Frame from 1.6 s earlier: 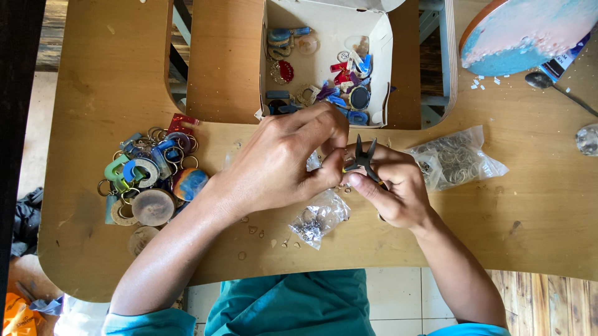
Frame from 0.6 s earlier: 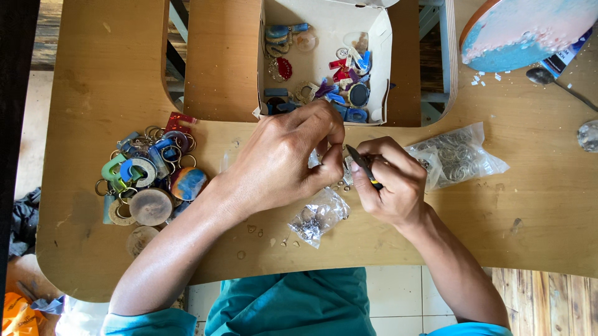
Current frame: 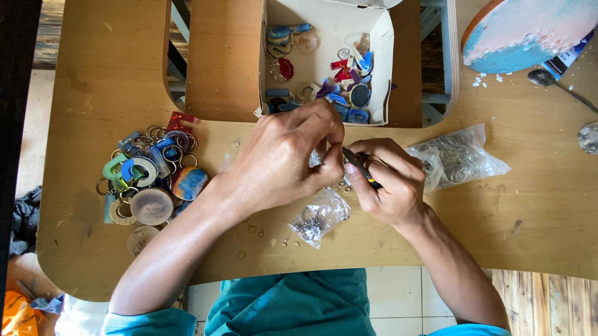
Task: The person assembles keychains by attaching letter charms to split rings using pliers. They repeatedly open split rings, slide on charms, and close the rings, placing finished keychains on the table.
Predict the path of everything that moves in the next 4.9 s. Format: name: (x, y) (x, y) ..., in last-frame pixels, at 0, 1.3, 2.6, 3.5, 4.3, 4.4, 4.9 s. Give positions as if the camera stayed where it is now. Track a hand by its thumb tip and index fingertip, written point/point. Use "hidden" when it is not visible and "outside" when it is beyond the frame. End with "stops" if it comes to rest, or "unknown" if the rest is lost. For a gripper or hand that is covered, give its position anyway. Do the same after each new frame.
black pliers with yellow bands: (358, 164) (380, 165) (374, 172) (357, 183) (370, 155) stops
glittery letter M charm: hidden hidden (331, 136) (336, 157) (334, 126) (338, 128) (334, 138)
metal split ring with chain: (342, 159) (360, 159) (350, 169) (336, 183) (353, 142) (357, 141) (353, 145)
left hand: (329, 147)/(330, 142) (339, 141)/(342, 135) (317, 156)/(347, 120) (320, 165)/(355, 147) (332, 147)/(349, 94) (336, 149)/(345, 101) (350, 144)/(353, 142)
right hand: (351, 162)/(352, 160) (374, 164)/(386, 171) (370, 173)/(385, 178) (357, 190)/(362, 183) (367, 157)/(373, 159) (369, 154)/(378, 161) (370, 155)/(380, 158)

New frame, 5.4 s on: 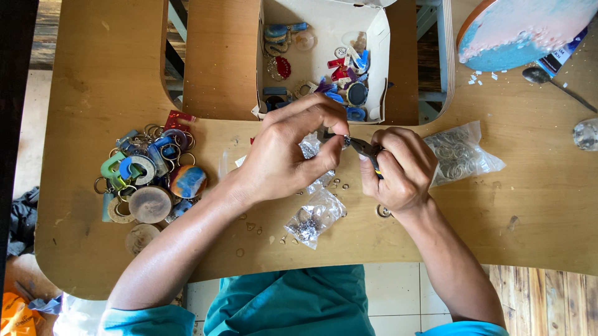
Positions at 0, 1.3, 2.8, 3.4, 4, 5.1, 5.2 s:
glittery letter M charm: (326, 134) (346, 147) (347, 149) (342, 147) (361, 163) (358, 186) (357, 186)
metal split ring with chain: (345, 141) (351, 139) (354, 140) (356, 144) (359, 150) (364, 161) (363, 161)
left hand: (338, 134)/(344, 134) (346, 130)/(343, 132) (347, 131)/(345, 133) (349, 137)/(350, 137) (351, 144)/(353, 142) (353, 160)/(356, 164) (354, 160)/(356, 165)
right hand: (365, 153)/(376, 153) (366, 144)/(373, 150) (366, 144)/(369, 147) (370, 155)/(375, 157) (365, 162)/(363, 146) (354, 157)/(359, 135) (352, 155)/(360, 137)

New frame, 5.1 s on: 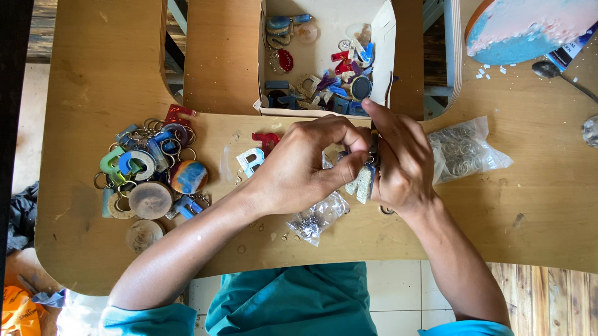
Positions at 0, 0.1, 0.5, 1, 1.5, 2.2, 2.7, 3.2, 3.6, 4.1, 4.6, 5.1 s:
black pliers with yellow bands: (375, 145) (374, 145) (375, 149) (376, 149) (384, 149) (383, 144) (386, 143) (464, 124) (485, 111) (493, 109) (526, 98) (538, 97)
glittery letter M charm: (362, 183) (361, 183) (362, 183) (368, 183) (256, 146) (199, 154) (172, 158) stops
metal split ring with chain: (368, 158) (368, 158) (368, 158) (371, 162) (225, 126) (128, 162) hidden hidden hidden hidden hidden hidden
blue and glitter letter charm: (366, 52) (366, 52) (366, 52) (366, 52) (366, 52) (366, 52) (366, 52) (366, 52) (366, 52) (372, 32) (397, 89) (405, 146)
left hand: (358, 156)/(360, 161) (358, 157)/(360, 161) (358, 158)/(359, 160) (362, 161)/(361, 162) (236, 132)/(238, 137) (151, 159)/(153, 158) (155, 147)/(149, 145) (301, 105)/(293, 95) (355, 59)/(344, 41) (353, 43)/(357, 37) (374, 95)/(392, 84) (392, 136)/(422, 144)
right hand: (358, 153)/(363, 131) (356, 151)/(364, 132) (360, 150)/(365, 143) (359, 152)/(364, 141) (377, 158)/(362, 144) (379, 150)/(361, 143) (379, 150)/(363, 140) (434, 132)/(413, 119) (456, 120)/(430, 109) (462, 116)/(438, 106) (488, 109)/(458, 99) (497, 109)/(466, 100)

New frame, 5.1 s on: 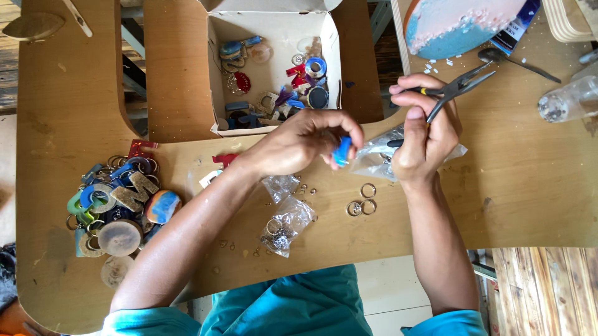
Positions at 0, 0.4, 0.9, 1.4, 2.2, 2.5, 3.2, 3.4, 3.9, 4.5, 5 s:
black pliers with yellow bands: (450, 91) (493, 84) (485, 84) (473, 86) (352, 116) (353, 120) (364, 116) (353, 122) (338, 137) (312, 157) (311, 160)
metal split ring with chain: hidden hidden hidden hidden (320, 142) (324, 143) (296, 152) (306, 152) (297, 156) (285, 144) (286, 150)
left hand: (336, 142)/(364, 146) (365, 166)/(375, 171) (370, 168)/(361, 177) (389, 162)/(385, 166) (311, 137)/(324, 129) (312, 138)/(324, 130) (285, 154)/(287, 154) (298, 150)/(303, 147) (298, 155)/(299, 150) (283, 145)/(279, 146) (280, 153)/(282, 148)
right hand: (416, 106)/(393, 100) (455, 101)/(430, 92) (448, 101)/(424, 92) (441, 103)/(416, 95) (326, 163)/(319, 148) (321, 162)/(317, 152) (322, 146)/(321, 141) (312, 155)/(317, 150) (314, 153)/(302, 149) (317, 163)/(311, 173) (316, 166)/(308, 177)

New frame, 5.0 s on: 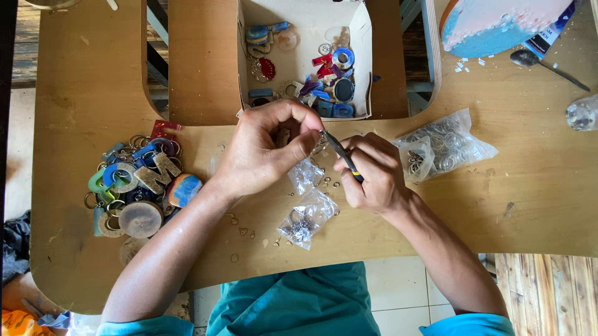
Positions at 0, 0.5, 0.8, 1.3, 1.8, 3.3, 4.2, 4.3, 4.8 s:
black pliers with yellow bands: (343, 153) (343, 151) (344, 151) (344, 144) (347, 140) (341, 149) (344, 156) (344, 156) (350, 159)
metal split ring with chain: (320, 141) (322, 135) (319, 133) (317, 137) (317, 138) (319, 142) (322, 147) (322, 148) (330, 153)
left hand: (317, 143)/(319, 138) (321, 137)/(320, 134) (318, 134)/(316, 132) (314, 131)/(317, 132) (315, 134)/(316, 134) (319, 140)/(316, 143) (324, 144)/(325, 153) stops
right hand: (347, 159)/(338, 171) (349, 157)/(339, 167) (350, 153)/(337, 158) (359, 140)/(348, 141) (360, 137)/(355, 144) (353, 149)/(344, 159) (361, 155)/(350, 165) (360, 155)/(349, 165) (361, 155)/(343, 167)

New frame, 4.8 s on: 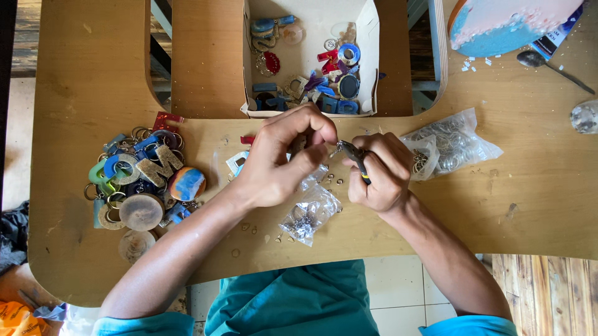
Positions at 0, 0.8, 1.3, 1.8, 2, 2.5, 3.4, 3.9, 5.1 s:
black pliers with yellow bands: (356, 155) (353, 156) (362, 153) (356, 166) (354, 167) (352, 161) (356, 157) (365, 153) (359, 153)
blue and glitter letter charm: hidden hidden (306, 162) (319, 140) (321, 136) (324, 134) (323, 135) (334, 151) (336, 164)
metal split ring with chain: (336, 148) (334, 153) (340, 143) (337, 161) (333, 165) (336, 155) (339, 150) (353, 144) (341, 151)
left hand: (325, 147)/(332, 147) (333, 147)/(336, 153) (307, 158)/(332, 135) (315, 128)/(319, 114) (314, 130)/(316, 107) (316, 134)/(315, 116) (317, 134)/(319, 123) (328, 145)/(333, 146) (330, 149)/(330, 151)
right hand: (367, 152)/(348, 163) (367, 152)/(356, 162) (369, 149)/(354, 161) (359, 161)/(350, 171) (356, 162)/(349, 172) (355, 161)/(346, 170) (358, 161)/(345, 168) (366, 158)/(353, 161) (371, 147)/(370, 156)

